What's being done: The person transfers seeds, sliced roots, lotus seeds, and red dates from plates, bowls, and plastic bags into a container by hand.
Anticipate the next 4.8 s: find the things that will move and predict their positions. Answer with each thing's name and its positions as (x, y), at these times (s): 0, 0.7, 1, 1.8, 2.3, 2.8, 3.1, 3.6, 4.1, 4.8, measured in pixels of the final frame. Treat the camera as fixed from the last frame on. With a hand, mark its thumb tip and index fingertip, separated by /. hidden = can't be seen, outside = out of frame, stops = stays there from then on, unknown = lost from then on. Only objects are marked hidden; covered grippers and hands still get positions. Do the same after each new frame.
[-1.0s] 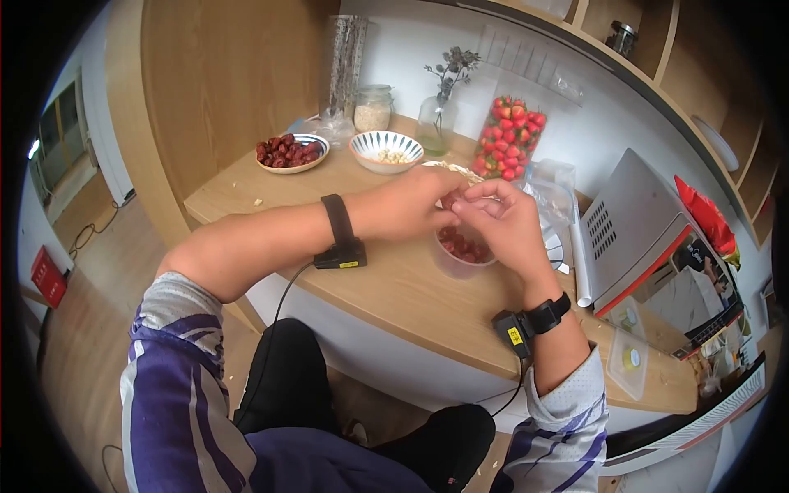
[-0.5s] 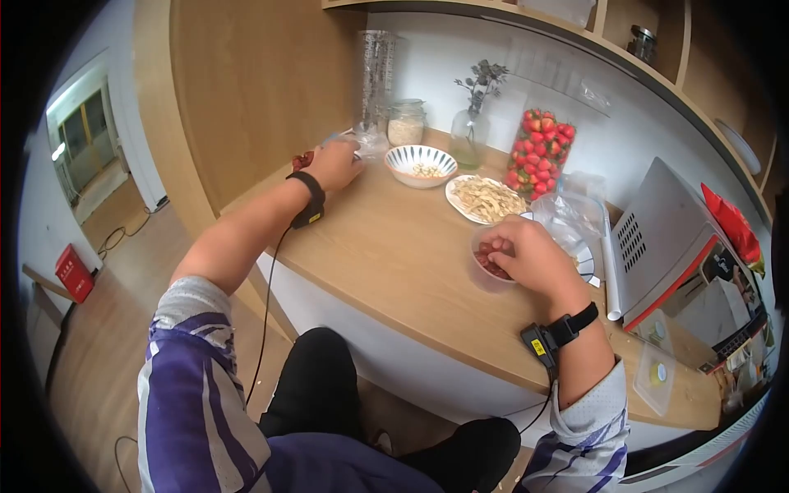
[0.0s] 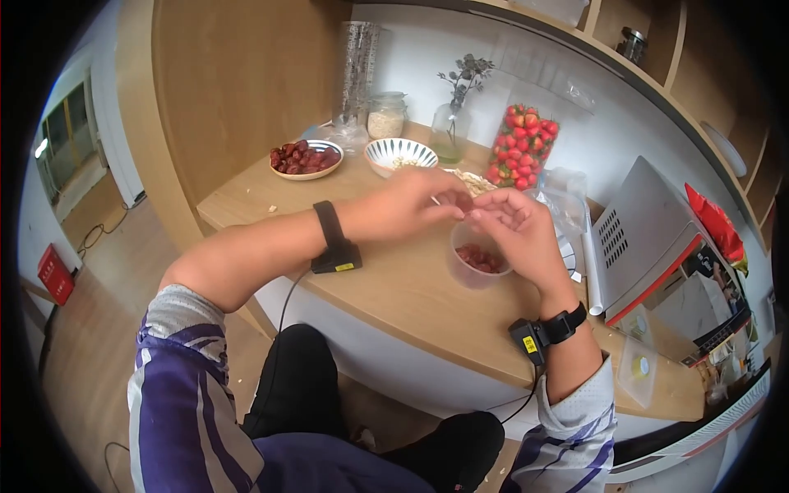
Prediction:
clear plastic container: (478, 256) (478, 256) (478, 256) (476, 246) (483, 215) (475, 214) (471, 209) (458, 206) (465, 201) (508, 182)
handful of red dates: (478, 258) (478, 258) (478, 258) (472, 249) (458, 235) (445, 222) (444, 219) (440, 222) (443, 225) (424, 191)
left hand: (457, 216)/(466, 197) (414, 181)/(416, 161) (447, 208)/(452, 193) (445, 193)/(443, 215) (459, 205)/(491, 214) (448, 208)/(470, 213) (442, 205)/(462, 207) (454, 202)/(478, 206) (451, 203)/(466, 213) (438, 162)/(443, 173)
right hand: (473, 219)/(472, 208) (480, 225)/(478, 218) (473, 219)/(475, 211) (478, 276)/(497, 221) (466, 229)/(504, 171) (457, 239)/(491, 175) (455, 236)/(488, 171) (461, 239)/(457, 176) (460, 232)/(465, 173) (497, 196)/(546, 153)

